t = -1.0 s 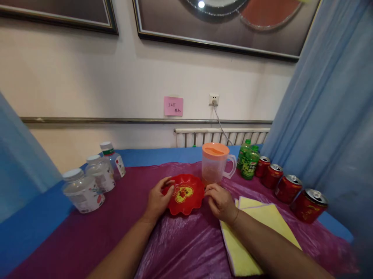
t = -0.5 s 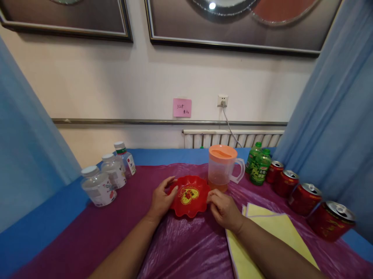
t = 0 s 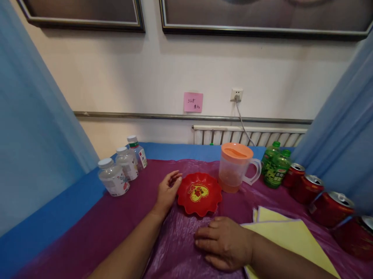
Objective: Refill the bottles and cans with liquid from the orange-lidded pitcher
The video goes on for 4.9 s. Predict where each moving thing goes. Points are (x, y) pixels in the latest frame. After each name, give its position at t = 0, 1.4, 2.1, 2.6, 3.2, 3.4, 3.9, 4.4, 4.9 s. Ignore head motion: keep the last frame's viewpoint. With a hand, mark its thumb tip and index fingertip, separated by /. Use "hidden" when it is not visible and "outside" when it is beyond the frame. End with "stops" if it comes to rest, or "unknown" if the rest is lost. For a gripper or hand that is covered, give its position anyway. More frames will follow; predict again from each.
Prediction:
clear plastic bottle with white and pink label: (114, 179) (114, 179) (112, 181) (113, 178) (185, 176) (186, 178) stops
white bottle cap: (105, 163) (105, 163) (104, 166) (105, 162) (201, 173) (204, 176) stops
left hand: (183, 178)/(179, 172) (156, 175)/(156, 178) (128, 182)/(100, 178) (127, 177)/(114, 179) (183, 184)/(180, 170) (183, 186)/(183, 173) (184, 187)/(185, 175) (185, 187)/(185, 174) (186, 187)/(184, 171)

